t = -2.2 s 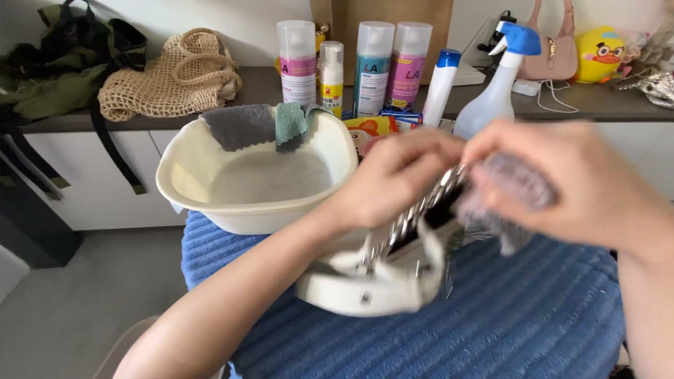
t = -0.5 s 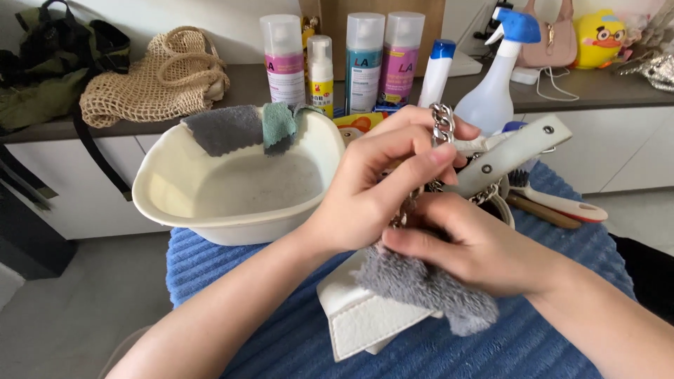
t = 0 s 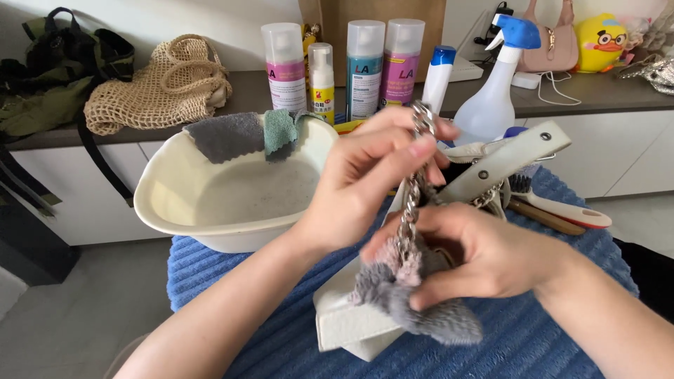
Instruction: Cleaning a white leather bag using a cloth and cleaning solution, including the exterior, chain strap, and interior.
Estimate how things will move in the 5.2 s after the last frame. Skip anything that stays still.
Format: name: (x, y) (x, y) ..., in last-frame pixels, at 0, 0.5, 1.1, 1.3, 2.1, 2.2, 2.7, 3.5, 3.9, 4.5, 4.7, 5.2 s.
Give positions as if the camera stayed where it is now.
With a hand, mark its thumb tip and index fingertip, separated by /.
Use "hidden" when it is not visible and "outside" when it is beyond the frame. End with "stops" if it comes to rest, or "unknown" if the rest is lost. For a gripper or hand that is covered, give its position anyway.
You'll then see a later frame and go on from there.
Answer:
white leather bag with chain strap: (400, 279) (397, 287) (401, 272) (396, 269) (422, 266) (422, 265) (415, 267) (421, 268) (423, 270) (420, 266) (413, 271) (418, 268)
gray and pink cleaning cloth: (413, 295) (419, 292) (401, 267) (408, 237) (449, 180) (452, 179) (434, 168) (466, 173) (466, 168) (471, 186) (479, 195) (486, 172)
left hand: (428, 147)/(440, 183) (431, 149)/(445, 182) (423, 135)/(431, 176) (420, 135)/(448, 161) (484, 187)/(475, 154) (484, 189)/(477, 156) (434, 188)/(447, 159) (450, 159)/(463, 196) (479, 223)/(487, 212) (450, 203)/(418, 216) (458, 216)/(417, 239) (469, 243)/(414, 273)
right hand: (411, 306)/(370, 261) (445, 303)/(376, 250) (387, 238)/(375, 217) (404, 199)/(387, 185) (461, 142)/(486, 123) (463, 139)/(490, 123) (422, 206)/(426, 164) (465, 159)/(460, 156) (473, 153)/(461, 149) (475, 205)/(453, 184) (476, 202)/(474, 206) (494, 179)/(495, 178)

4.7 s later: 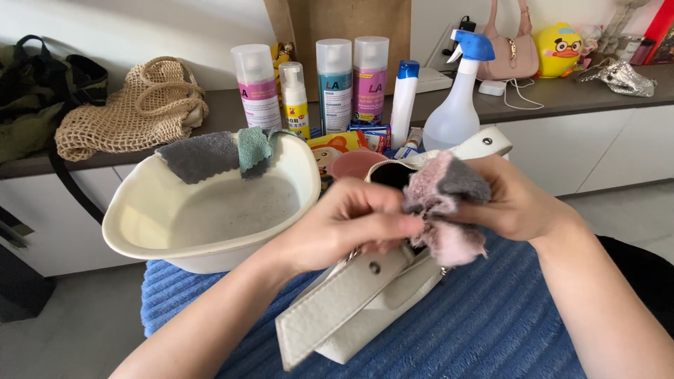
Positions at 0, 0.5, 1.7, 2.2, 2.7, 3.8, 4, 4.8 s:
white leather bag with chain strap: (384, 279) (390, 276) (389, 270) (392, 266) (392, 263) stops
gray and pink cleaning cloth: (444, 202) (450, 180) (404, 128) (396, 125) (392, 162) (391, 166) (393, 181) (401, 156)
left hand: (418, 224)/(383, 248) (429, 249)/(382, 281) (384, 142)/(375, 199) (398, 164)/(378, 163) (367, 152)/(361, 187) (292, 111)/(307, 155) (309, 111)/(322, 152) (388, 163)/(389, 161)
right hand: (441, 208)/(441, 212) (458, 186)/(460, 185) (401, 129)/(384, 128) (419, 102)/(412, 108) (383, 154)/(377, 141) (386, 166)/(382, 154) (382, 164)/(400, 180) (395, 136)/(396, 151)

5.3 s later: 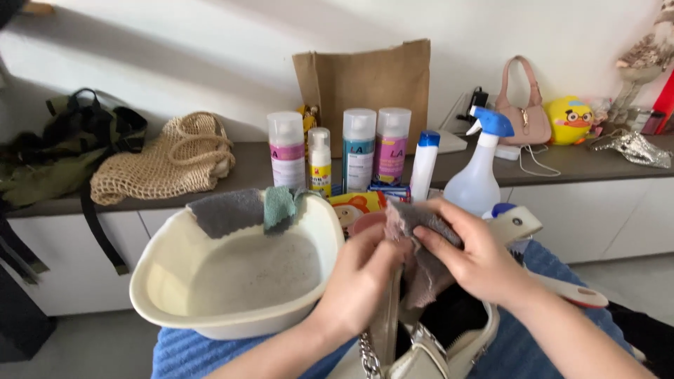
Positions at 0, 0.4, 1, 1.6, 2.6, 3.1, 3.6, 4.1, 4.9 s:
white leather bag with chain strap: (421, 339) (418, 347) (422, 346) (418, 352) (412, 351) (416, 360) (414, 365) (412, 366) (416, 358)
gray and pink cleaning cloth: (421, 244) (429, 248) (430, 249) (445, 241) (445, 245) (443, 248) (441, 250) (440, 257) (451, 262)
left hand: (400, 241)/(402, 259) (409, 239)/(420, 262) (389, 230)/(373, 271) (373, 223)/(363, 257) (376, 232)/(368, 264) (399, 249)/(396, 277) (419, 263)/(407, 264) (425, 252)/(407, 246) (416, 246)/(391, 250)
right hand: (416, 230)/(402, 221) (415, 230)/(409, 238) (423, 242)/(418, 244) (436, 227)/(433, 230) (429, 229)/(441, 233) unknown

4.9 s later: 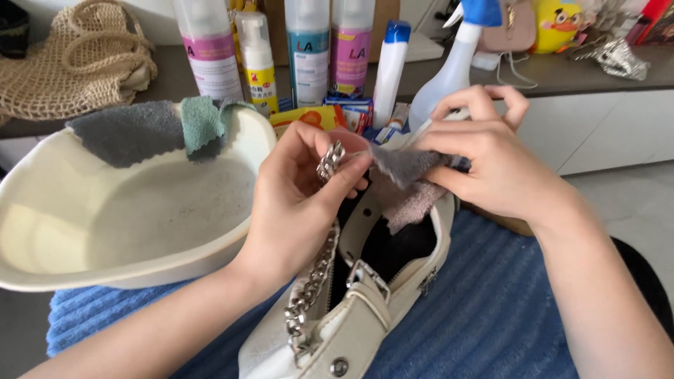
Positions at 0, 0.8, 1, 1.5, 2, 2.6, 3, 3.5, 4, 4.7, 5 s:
white leather bag with chain strap: (358, 295) (360, 290) (360, 297) (361, 300) (372, 300) (367, 302) (377, 302) (364, 324) (359, 354) outside (418, 353)
gray and pink cleaning cloth: (409, 181) (417, 187) (437, 182) (478, 120) (560, 100) (450, 171) (602, 91) (410, 205) (405, 328) outside (665, 194)
left hand: (362, 161)/(327, 168) (350, 154)/(317, 164) (350, 155)/(319, 166) (356, 173)/(353, 157) (431, 257)/(449, 235) (396, 221)/(403, 202) (429, 273)/(418, 282) outside/(325, 196) outside/(327, 186) outside outside/(388, 353)
right hand: (412, 174)/(410, 170) (428, 184)/(418, 175) (451, 171)/(436, 158) (517, 79)/(506, 112) (609, 60)/(624, 52) (465, 165)/(456, 165) (621, 99)/(559, 77) (442, 189)/(422, 189) (395, 339)/(377, 294) (586, 187)/(561, 145) (596, 156)/(587, 139)

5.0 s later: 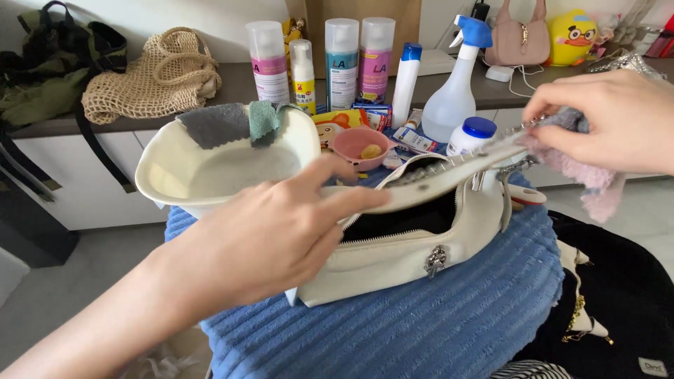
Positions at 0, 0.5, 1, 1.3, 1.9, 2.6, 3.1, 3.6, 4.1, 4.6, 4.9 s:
white leather bag with chain strap: (400, 242) (394, 247) (395, 241) (399, 251) (396, 255) (402, 247) (400, 246) (400, 246) (390, 251) stops
gray and pink cleaning cloth: (577, 158) (559, 169) (601, 201) (586, 191) (509, 177) (595, 246) (559, 266) (562, 263) (540, 270) (533, 244) (529, 231)
left hand: (330, 223)/(373, 195) (259, 198)/(282, 203) (250, 157)/(255, 166) (234, 180)/(267, 191) outside (496, 189)/(482, 172) (496, 185)/(493, 176) (497, 169)/(511, 167) (489, 142)/(500, 153) (467, 133)/(473, 130) (422, 143)/(437, 144)
right hand: (532, 133)/(530, 124) (543, 126)/(517, 123) (560, 150)/(542, 157) (552, 146)/(541, 150) (477, 140)/(476, 142) (513, 194)/(510, 203) (495, 196)/(479, 213) (484, 195)/(502, 228) (485, 204)/(508, 231) (498, 217)/(512, 237) (519, 214)/(520, 228)

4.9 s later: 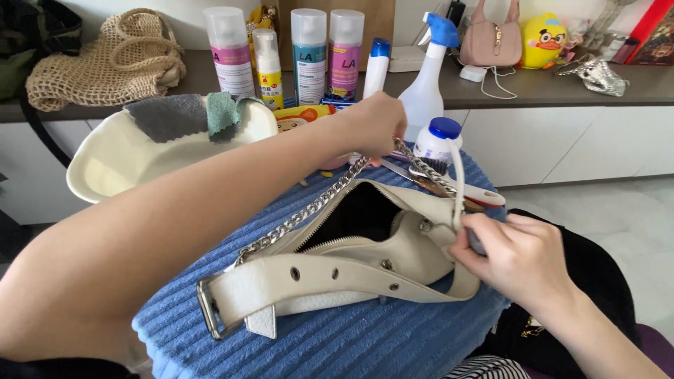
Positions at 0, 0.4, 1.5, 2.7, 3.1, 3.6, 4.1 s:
white leather bag with chain strap: (348, 255) (347, 249) (358, 226) (374, 213) (369, 211) stops
gray and pink cleaning cloth: (477, 240) (491, 244) (390, 208) hidden (357, 211) hidden hidden
left hand: (381, 146)/(397, 147) (343, 186)/(353, 185) (285, 179)/(301, 178) (300, 255)/(345, 175) (299, 255)/(344, 169) (301, 253)/(343, 174) (303, 249)/(341, 167)
right hand: (468, 222)/(469, 237) (463, 223)/(457, 227) (364, 247)/(353, 242) (319, 244)/(334, 253) (341, 199)/(335, 188) (336, 217)/(340, 221) (318, 220)/(316, 202)

